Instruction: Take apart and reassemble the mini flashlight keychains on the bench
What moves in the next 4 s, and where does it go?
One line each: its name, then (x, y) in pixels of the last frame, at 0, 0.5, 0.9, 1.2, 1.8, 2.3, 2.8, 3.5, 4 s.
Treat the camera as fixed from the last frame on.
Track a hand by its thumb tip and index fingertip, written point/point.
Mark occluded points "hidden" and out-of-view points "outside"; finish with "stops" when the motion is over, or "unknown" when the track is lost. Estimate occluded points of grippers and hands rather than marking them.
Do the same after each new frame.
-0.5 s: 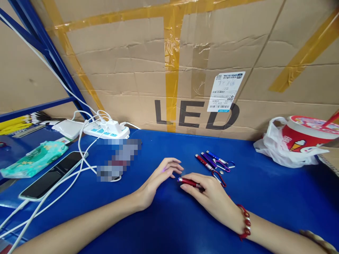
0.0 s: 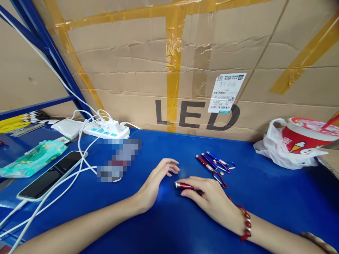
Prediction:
red mini flashlight: (185, 186) (187, 188) (186, 185) (187, 183) (179, 182) (179, 180) (167, 183) (174, 177) (179, 179)
left hand: (168, 162)/(178, 164) (169, 163)/(178, 166) (171, 165)/(181, 168) (172, 168)/(181, 172) (167, 170)/(177, 175) (161, 170)/(173, 174) (160, 162)/(173, 174) (165, 170)/(171, 171) (169, 183)/(180, 177)
right hand: (180, 190)/(174, 185) (179, 193)/(174, 188) (181, 189)/(174, 184) (180, 187)/(175, 179) (165, 181)/(166, 180) (164, 181)/(165, 179) (158, 187)/(158, 183) (169, 179)/(165, 174) (195, 159)/(195, 158)

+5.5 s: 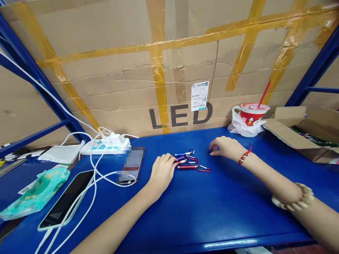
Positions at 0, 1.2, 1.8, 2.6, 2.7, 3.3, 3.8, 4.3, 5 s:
red mini flashlight: (181, 162) (179, 163) (178, 167) stops
purple mini flashlight: (202, 147) (202, 147) (179, 162) (188, 163) (191, 168) (190, 170) (190, 169) (195, 171) (201, 140)
left hand: (177, 162)/(178, 163) (174, 160)/(174, 160) (171, 164)/(172, 162) (179, 164)/(181, 163) (182, 168)/(184, 167) (182, 167)/(186, 165) (187, 169)/(186, 167) (186, 168)/(186, 165) (181, 164)/(178, 158)
right hand: (212, 152)/(210, 151) (197, 155)/(196, 155) (203, 155)/(199, 157) (207, 157)/(201, 157) (207, 157)/(201, 155) (204, 156)/(201, 158) (202, 170)/(202, 170) (197, 168)/(194, 163) (203, 143)/(204, 142)

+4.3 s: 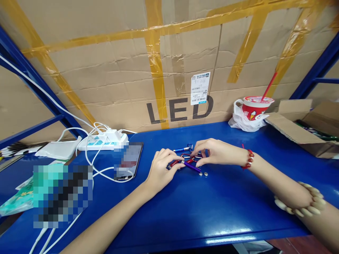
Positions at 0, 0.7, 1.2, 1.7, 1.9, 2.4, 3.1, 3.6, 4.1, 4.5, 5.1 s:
purple mini flashlight: (192, 167) (200, 135) (195, 142) stops
purple carabiner with end cap: (196, 153) (196, 153) (194, 153) (187, 145) (181, 154) (182, 154) (181, 153) (180, 153) (180, 152) (179, 154) (180, 160)
left hand: (184, 163)/(184, 161) (179, 159)/(176, 153) (177, 160)/(176, 158) (175, 154)/(176, 146) (177, 154)/(179, 145) (182, 156)/(183, 149) (180, 156)/(182, 151) (179, 153)/(181, 154) (176, 150)/(179, 158) (175, 150)/(178, 161) (176, 154)/(177, 163)
right hand: (195, 164)/(192, 159) (202, 139)/(203, 138) (195, 153)/(195, 153) (191, 147)/(189, 147) (186, 157)/(182, 156) (185, 156)/(183, 155) (185, 153)/(184, 154) (183, 151)/(182, 155) (184, 148)/(181, 156) (183, 152)/(178, 153) (181, 162)/(173, 155)

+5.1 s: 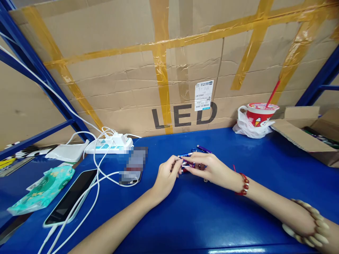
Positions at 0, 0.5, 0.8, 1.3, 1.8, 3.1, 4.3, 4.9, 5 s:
purple carabiner with end cap: (185, 165) (186, 166) (187, 165) (188, 161) (185, 161) (183, 168) (194, 178) (201, 176) (201, 176)
left hand: (182, 159)/(183, 169) (183, 162)/(186, 170) (183, 162)/(185, 169) (185, 163)/(188, 163) (188, 165)/(190, 167) (191, 168)/(188, 168) (193, 179)/(198, 176) (185, 169)/(184, 167) (183, 167)/(182, 166)
right hand: (187, 168)/(178, 160) (188, 169)/(180, 164) (188, 169)/(180, 165) (190, 162)/(184, 160) (191, 163)/(182, 157) (204, 148)/(207, 155) (201, 171)/(203, 173) (198, 161)/(204, 163) (197, 162)/(200, 161)

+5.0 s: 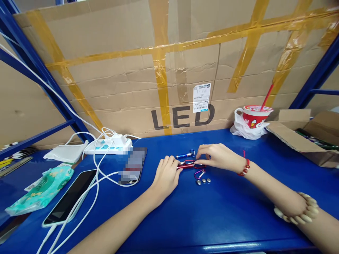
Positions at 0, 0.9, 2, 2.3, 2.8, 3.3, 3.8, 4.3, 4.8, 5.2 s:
red mini flashlight: (186, 167) (178, 165) (179, 167) (181, 168) (179, 165) (184, 170) (177, 164) (181, 166) (184, 165) (188, 173)
red carabiner with end cap: hidden (188, 164) (185, 169) (186, 167) (185, 159) (192, 144) (204, 159) (203, 159) stops
left hand: (181, 167)/(180, 166) (179, 161)/(176, 171) (178, 163)/(181, 171) (181, 164)/(183, 172) (184, 165)/(186, 171) (189, 171)/(192, 171) (183, 162)/(184, 169) (186, 165)/(189, 171) (190, 167)/(191, 175) (192, 175)/(195, 173)
right hand: (195, 162)/(198, 161) (185, 158)/(182, 159) (185, 170)/(180, 168) (186, 167)/(179, 166) (188, 162)/(180, 156) (193, 150)/(187, 144) (202, 160)/(201, 163) (188, 162)/(184, 160) (188, 162)/(189, 165) (193, 150)/(192, 153)

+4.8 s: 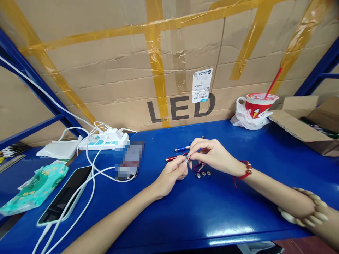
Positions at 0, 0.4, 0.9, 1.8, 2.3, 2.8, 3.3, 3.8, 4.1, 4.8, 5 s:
red mini flashlight: (183, 161) (187, 169) (189, 170) (185, 173) stops
red mini flashlight: (172, 159) (172, 159) (172, 159) (177, 159) (174, 160) (173, 157) (176, 155) (178, 155) (181, 163) (179, 161) (179, 161)
red carabiner with end cap: (189, 156) (189, 156) (189, 156) (189, 156) (188, 158) (186, 154) (185, 156) (185, 149) (186, 144) (200, 157) hidden
left hand: (189, 161)/(191, 169) (192, 169)/(195, 167) (187, 169)/(194, 169) (184, 161)/(182, 158) (177, 158)/(177, 159) (179, 155)/(180, 154) (177, 155)/(182, 155) (181, 159)/(186, 156) (187, 164)/(190, 160) (184, 160)/(185, 155) (184, 161)/(186, 155)
right hand: (188, 156)/(189, 159) (193, 144)/(192, 146) (191, 151)/(190, 154) (193, 149)/(193, 150) (190, 157)/(190, 158) (186, 156)/(184, 153) (185, 160)/(179, 158) (190, 153)/(182, 149) (190, 148)/(182, 144) (193, 151)/(192, 154) (186, 153)/(185, 157)

